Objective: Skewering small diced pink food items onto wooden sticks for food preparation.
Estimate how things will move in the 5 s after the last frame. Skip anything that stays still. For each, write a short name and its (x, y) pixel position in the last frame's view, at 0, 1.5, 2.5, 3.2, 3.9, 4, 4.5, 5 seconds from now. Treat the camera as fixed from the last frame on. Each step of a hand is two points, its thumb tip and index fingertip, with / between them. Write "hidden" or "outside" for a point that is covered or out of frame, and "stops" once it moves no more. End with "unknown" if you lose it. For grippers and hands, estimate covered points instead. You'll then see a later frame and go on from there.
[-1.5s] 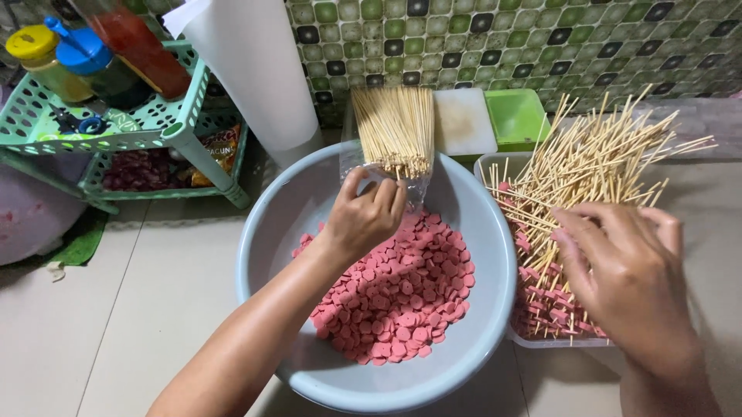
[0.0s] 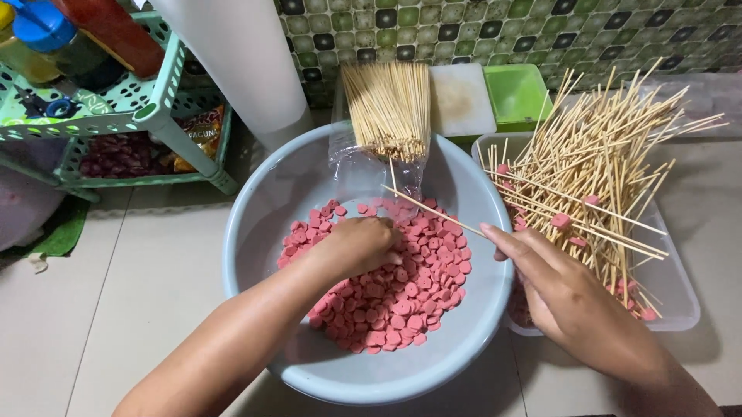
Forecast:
wooden skewer: (467, 227) (506, 245) (506, 247) (581, 200) hidden hidden hidden hidden
wooden skewer: hidden hidden hidden hidden (393, 158) (397, 169) (436, 248) (482, 250)
pink food slice: hidden (419, 224) (425, 228) (511, 156) (507, 167) stops
left hand: (393, 262)/(386, 249) (415, 232)/(422, 215) (420, 241)/(430, 216) (383, 186)/(391, 172) (387, 187)/(397, 175) (404, 194)/(404, 189) (450, 314)/(453, 320) (419, 263)/(418, 256)
right hand: (527, 283)/(486, 221) (564, 291)/(507, 233) (560, 294)/(507, 238) (625, 213)/(601, 193) (581, 217)/(574, 196) (564, 236)/(549, 211) (467, 304)/(432, 273) (492, 287)/(480, 269)

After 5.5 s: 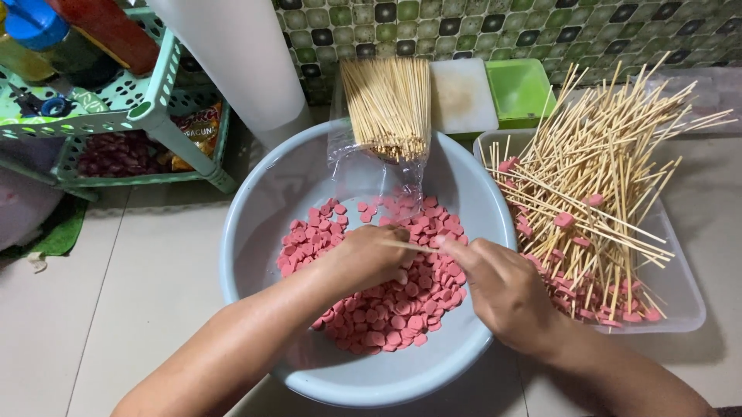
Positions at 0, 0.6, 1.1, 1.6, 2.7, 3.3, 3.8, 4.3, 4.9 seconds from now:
wooden skewer: (454, 255) (449, 260) (435, 270) (447, 274) (449, 278) (611, 199) (592, 204) hidden hidden
pink food slice: hidden (376, 238) (352, 251) (367, 253) (377, 262) (512, 160) (514, 162) (508, 163) (508, 163)
left hand: (399, 276)/(398, 264) (386, 254)/(395, 242) (340, 264)/(354, 238) (356, 266)/(364, 242) (370, 276)/(377, 251) (368, 275)/(364, 215) (368, 275)/(361, 229) (376, 209)/(380, 195) (375, 142)/(374, 153)
right hand: (470, 265)/(443, 236) (454, 274)/(436, 244) (441, 280)/(422, 261) (445, 287)/(426, 264) (443, 289)/(431, 267) (634, 198)/(601, 186) (620, 191)/(601, 170) (454, 298)/(439, 285) (453, 308)/(435, 291)

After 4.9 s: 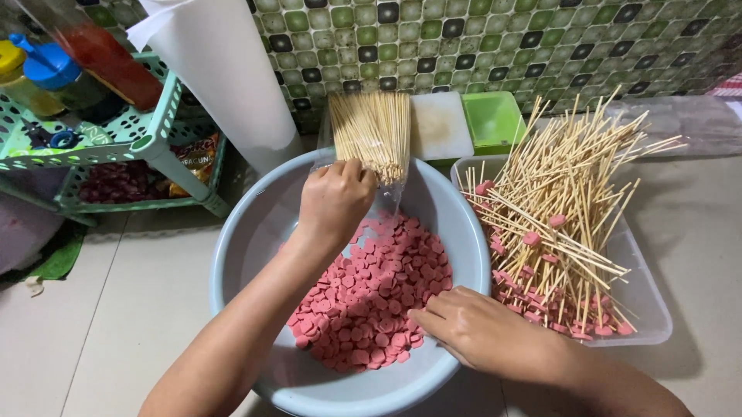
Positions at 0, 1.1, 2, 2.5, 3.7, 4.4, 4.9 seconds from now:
wooden skewer: hidden (408, 273) (398, 291) (394, 287) (402, 290) (402, 291) (436, 274)
pink food slice: hidden hidden hidden (333, 244) (343, 251) (343, 251) (363, 234)
left hand: (356, 175)/(355, 184) (327, 264)/(318, 266) (343, 268)/(352, 264) (330, 245)/(340, 247) (333, 255)/(338, 250) (333, 255)/(340, 251) (338, 241)/(339, 245)
right hand: (434, 333)/(416, 316) (427, 315)/(403, 273) (417, 315)/(403, 273) (424, 322)/(401, 292) (426, 320)/(404, 291) (424, 320)/(400, 288) (466, 300)/(437, 269)

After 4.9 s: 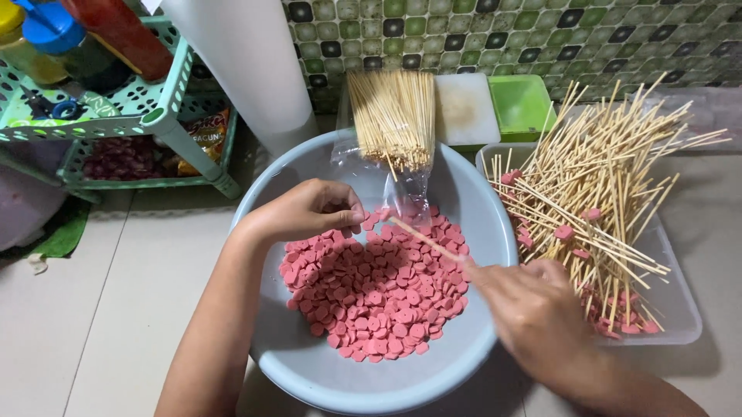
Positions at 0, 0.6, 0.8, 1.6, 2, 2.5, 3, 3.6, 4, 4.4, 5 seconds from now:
wooden skewer: (461, 261) (587, 220) hidden hidden hidden hidden hidden hidden hidden hidden hidden
wooden skewer: hidden hidden hidden (420, 233) (466, 297) (468, 296) (465, 297) (453, 306) (451, 309) (449, 307) (455, 323)
pink food slice: (386, 215) (520, 176) stops
pink food slice: hidden hidden hidden hidden hidden hidden hidden (368, 260) (372, 265) (373, 265) (376, 292)
left hand: (358, 221)/(358, 225) (368, 249)/(390, 236) (377, 188)/(390, 176) (434, 272)/(426, 278) (486, 400)/(479, 388) (355, 240)/(352, 243) (377, 231)/(368, 237) (359, 267)/(366, 248) (360, 273)/(371, 256) (355, 280)/(372, 262) (367, 305)/(383, 271)
right hand: (491, 288)/(463, 256) (603, 223)/(610, 217) (577, 237)/(579, 216) (504, 292)/(482, 237) (466, 313)/(449, 309) (478, 321)/(449, 306) (477, 329)/(451, 307) (488, 343)/(447, 299) (485, 349)/(447, 303) (486, 345)/(447, 302) (500, 366)/(456, 321)

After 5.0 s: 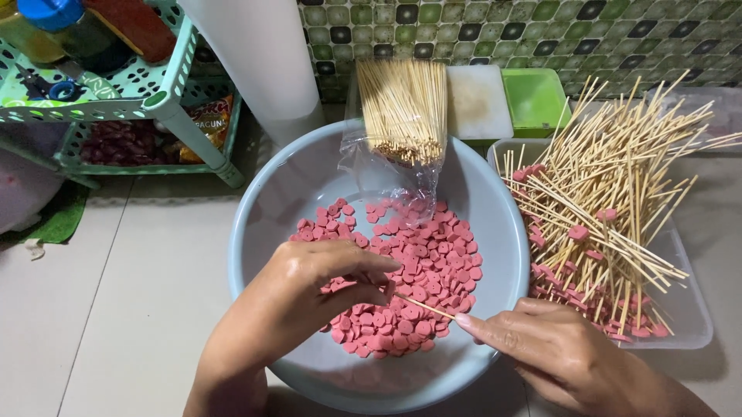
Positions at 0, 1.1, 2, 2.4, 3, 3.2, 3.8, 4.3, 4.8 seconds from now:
wooden skewer: (466, 322) (495, 298) hidden hidden hidden hidden hidden hidden hidden
wooden skewer: hidden hidden hidden hidden (408, 147) (466, 246) (480, 272) (483, 263) (493, 259)
left hand: (379, 302)/(396, 268) (361, 289)/(360, 281) (384, 274)/(375, 261) (388, 175)/(386, 179) (394, 160)/(391, 165) (497, 280)/(483, 269) (468, 371)/(493, 335) (366, 223)/(362, 226) (391, 206)/(385, 211)
right hand: (511, 367)/(468, 320) (561, 323)/(532, 291) (574, 267)/(571, 237) (493, 363)/(476, 340) (503, 337)/(485, 306) (513, 300)/(494, 229) (484, 314)/(472, 308) (501, 309)/(486, 245) (513, 309)/(497, 246)

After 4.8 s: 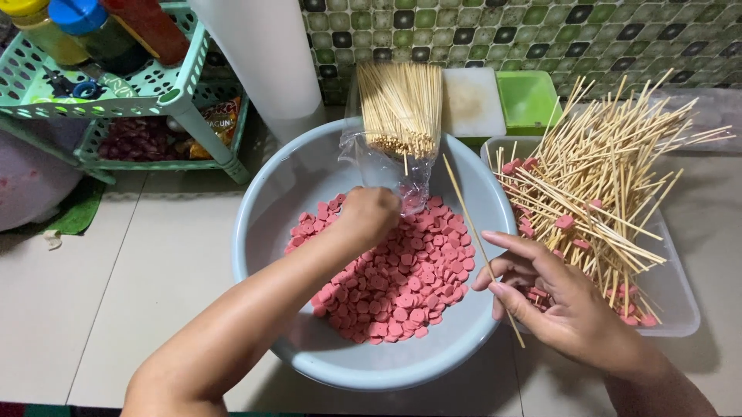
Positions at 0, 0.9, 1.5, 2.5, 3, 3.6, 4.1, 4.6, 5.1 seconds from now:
wooden skewer: (483, 250) (467, 286) (470, 285) (483, 296) (578, 190) hidden hidden hidden hidden
wooden skewer: hidden hidden hidden hidden hidden hidden (403, 142) (402, 162) (399, 159)
pink food slice: hidden (378, 235) (387, 237) (401, 254) (510, 143) hidden hidden hidden hidden
left hand: (389, 204)/(383, 209) (373, 238)/(377, 237) (377, 243)/(382, 239) (384, 254)/(388, 250) (380, 218)/(370, 227) (388, 200)/(380, 200) (396, 162)/(398, 166) (417, 202)/(415, 179) (399, 197)/(396, 202)
right hand: (502, 298)/(487, 237) (515, 327)/(475, 286) (512, 327)/(476, 283) (526, 338)/(488, 294) (632, 214)/(629, 201) (600, 220)/(605, 194) (563, 252)/(561, 218) (528, 289)/(506, 239) (526, 294)/(501, 253)

